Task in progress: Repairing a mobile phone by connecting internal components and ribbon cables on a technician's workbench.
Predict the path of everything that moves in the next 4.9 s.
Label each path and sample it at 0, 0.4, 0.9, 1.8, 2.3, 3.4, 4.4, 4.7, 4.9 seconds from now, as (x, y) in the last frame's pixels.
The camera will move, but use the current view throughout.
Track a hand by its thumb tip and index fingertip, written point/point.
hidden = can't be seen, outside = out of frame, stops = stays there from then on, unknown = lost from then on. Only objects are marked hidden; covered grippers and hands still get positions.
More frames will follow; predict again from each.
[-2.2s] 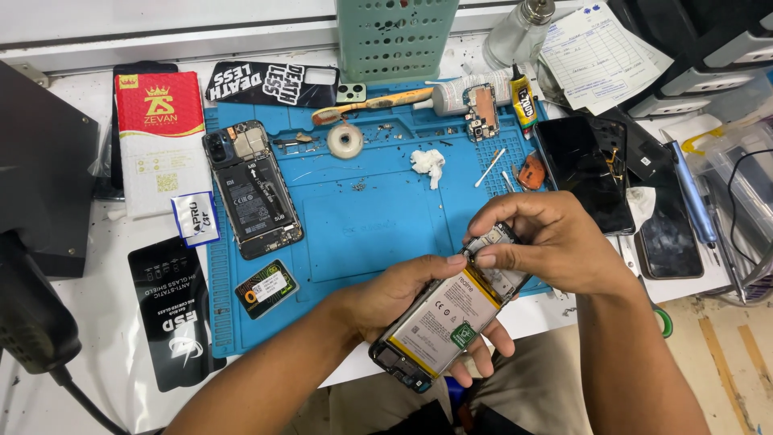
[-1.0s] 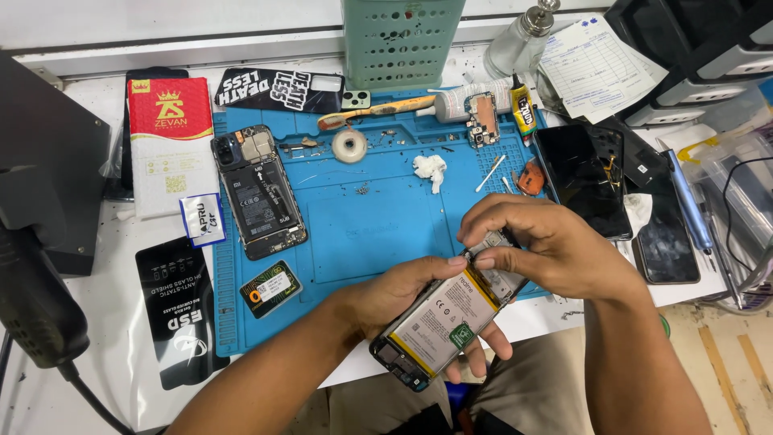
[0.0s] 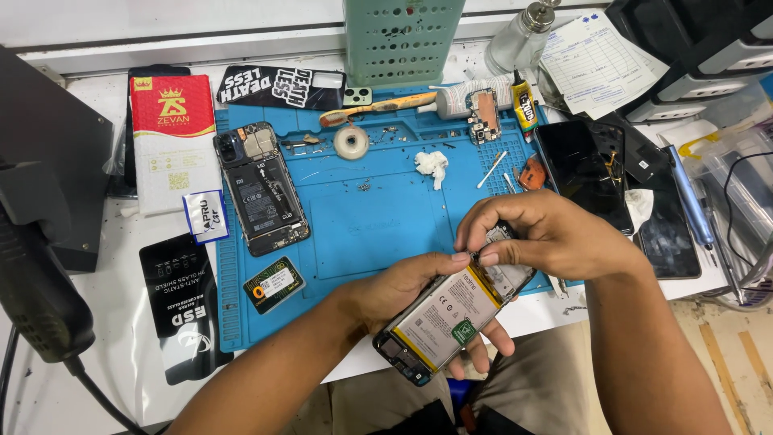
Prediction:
opened phone with white and yellow battery: (455, 306) (456, 303) (458, 299) (455, 299) (456, 301) (457, 298) (458, 299) (453, 292) (453, 290)
left hand: (466, 257)/(505, 315) (466, 255)/(508, 312) (464, 253)/(508, 311) (465, 256)/(504, 313) (466, 257)/(505, 311) (465, 248)/(511, 301) (466, 246)/(511, 302) (463, 241)/(508, 298) (463, 240)/(513, 283)
right hand: (481, 259)/(471, 251) (484, 254)/(471, 254) (491, 253)/(473, 229) (481, 256)/(471, 235) (480, 254)/(469, 237) (487, 250)/(473, 220) (477, 249)/(470, 230) (473, 245)/(466, 226) (474, 244)/(465, 222)

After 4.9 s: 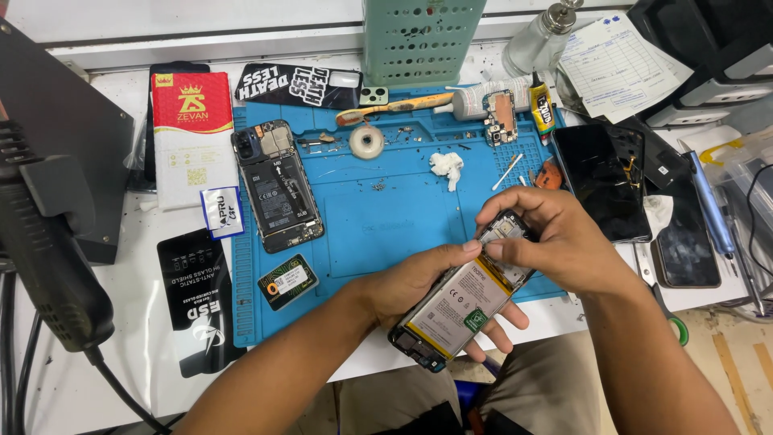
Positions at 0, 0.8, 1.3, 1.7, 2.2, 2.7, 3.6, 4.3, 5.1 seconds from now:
opened phone with white and yellow battery: (466, 292) (469, 294) (467, 281) (468, 256) (464, 217) stops
left hand: (477, 243)/(527, 288) (477, 241)/(526, 289) (482, 278)/(514, 278) (468, 252)/(475, 263) (455, 219)/(466, 201) (436, 189)/(441, 185) (441, 192)/(437, 194) (443, 188)/(436, 189) (440, 185)/(430, 180)
right hand: (488, 247)/(480, 225) (495, 247)/(482, 221) (495, 250)/(482, 191) (494, 226)/(489, 173) (481, 181)/(467, 140) (478, 187)/(462, 146) (472, 187)/(472, 154) (465, 180)/(467, 158) (480, 179)/(467, 153)

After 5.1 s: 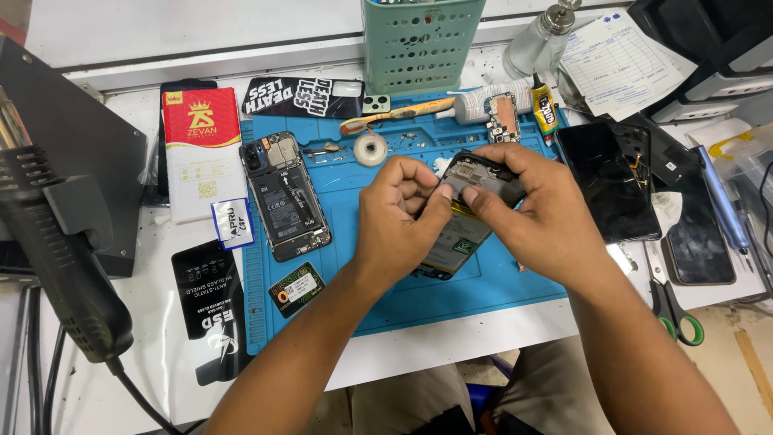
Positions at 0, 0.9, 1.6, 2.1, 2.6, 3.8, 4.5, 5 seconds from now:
opened phone with white and yellow battery: (466, 219) (472, 217) (468, 220) (460, 228) (466, 228) (494, 228) (487, 233) (490, 233)
left hand: (441, 188)/(432, 184) (450, 184)/(442, 174) (450, 197)/(458, 201) (442, 205)/(445, 219) (449, 211)/(461, 213) (484, 246)/(468, 239) (465, 211)/(448, 253) (466, 217)/(457, 251)
right hand: (480, 182)/(467, 156) (487, 191)/(474, 160) (480, 203)/(479, 158) (466, 223)/(463, 179) (482, 218)/(479, 178) (498, 220)/(511, 203) (492, 219)/(500, 193) (487, 222)/(504, 200)

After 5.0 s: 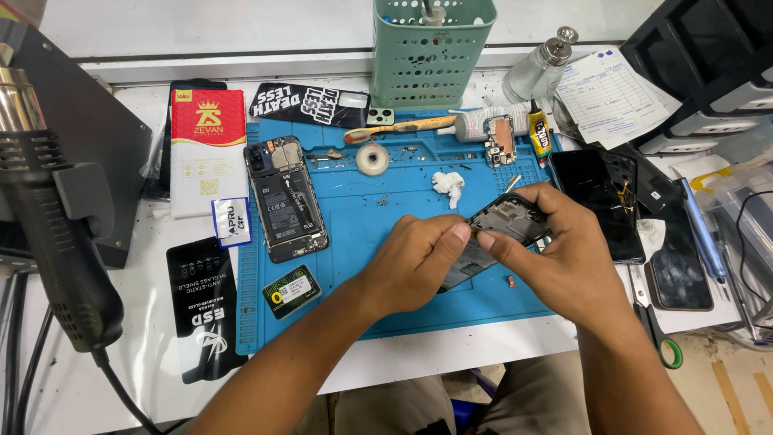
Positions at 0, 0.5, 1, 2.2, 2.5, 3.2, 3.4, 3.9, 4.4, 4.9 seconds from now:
left hand: (465, 229)/(453, 262) (460, 223)/(437, 255) (456, 218)/(437, 253) (458, 224)/(442, 255) (453, 225)/(424, 248) (457, 225)/(453, 250) (460, 220)/(443, 254) (462, 220)/(437, 255) (462, 222)/(440, 257) (463, 225)/(445, 260)

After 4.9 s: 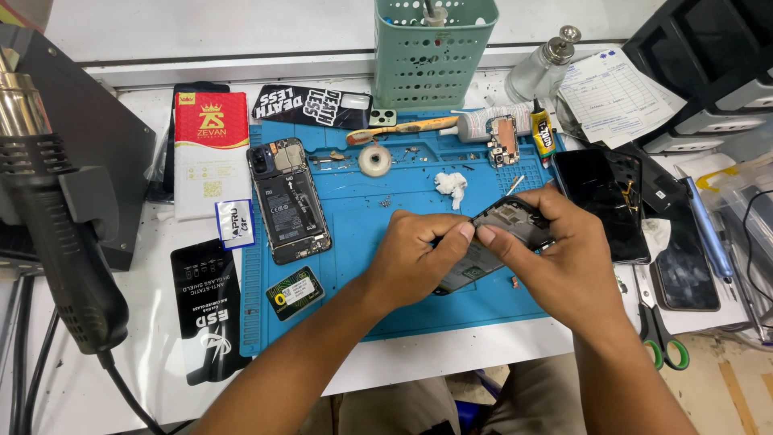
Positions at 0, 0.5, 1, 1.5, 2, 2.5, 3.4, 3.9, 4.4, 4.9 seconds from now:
opened phone with white and yellow battery: (483, 248) (491, 251) (493, 255) (492, 255) (488, 255) (481, 257) (478, 260) (497, 265) stops
left hand: (466, 226)/(449, 261) (474, 235)/(459, 269) (474, 239)/(451, 272) (475, 237)/(451, 271) (477, 235)/(443, 267) (466, 222)/(486, 245) (460, 242)/(479, 239) (468, 243)/(481, 242) (465, 244)/(476, 240) (462, 247)/(472, 240)
right hand: (483, 230)/(498, 221) (485, 237)/(499, 233) (485, 239)/(511, 246) (484, 240)/(507, 240) (488, 241)/(506, 239) (491, 235)/(514, 232) (479, 233)/(495, 229) (511, 241)/(523, 240) (543, 233)/(526, 239) (540, 233)/(521, 233)

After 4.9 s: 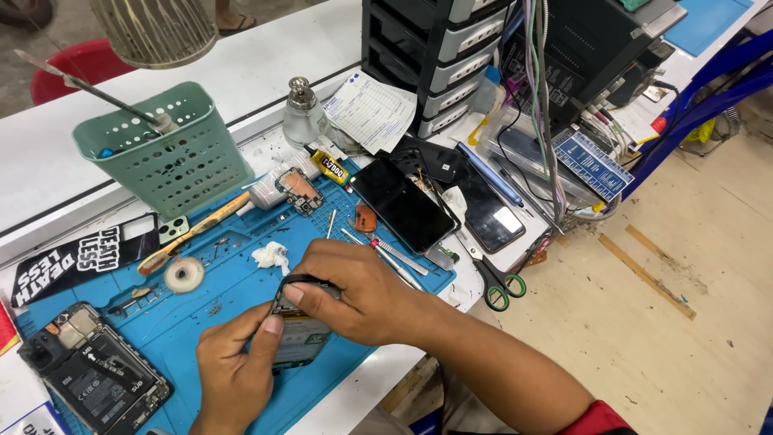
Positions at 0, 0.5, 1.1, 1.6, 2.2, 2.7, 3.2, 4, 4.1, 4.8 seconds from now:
opened phone with white and yellow battery: (302, 323) (310, 303) (301, 328) (296, 343) (246, 310) (81, 310) (188, 305) (187, 307) (186, 308) (241, 320)
small motherboard with copper shield: (301, 191) (301, 191) (301, 191) (301, 191) (301, 191) (301, 191) (301, 191) (297, 199) (297, 198) (314, 167)
left hand: (274, 319)/(290, 302) (305, 314)/(317, 296) (299, 345)/(297, 373) (276, 338)/(339, 324) (197, 312)/(278, 282) (10, 339)/(105, 261) (131, 314)/(209, 256) (134, 309)/(217, 264) (131, 308)/(215, 263) (185, 324)/(266, 275)
right hand: (291, 291)/(292, 291) (313, 256)/(320, 275) (302, 259)/(313, 287) (298, 269)/(308, 293) (361, 212)/(346, 208) (404, 221)/(397, 218) (322, 202)/(303, 185) (304, 190)/(284, 178) (305, 188)/(284, 176) (340, 167)/(324, 136)

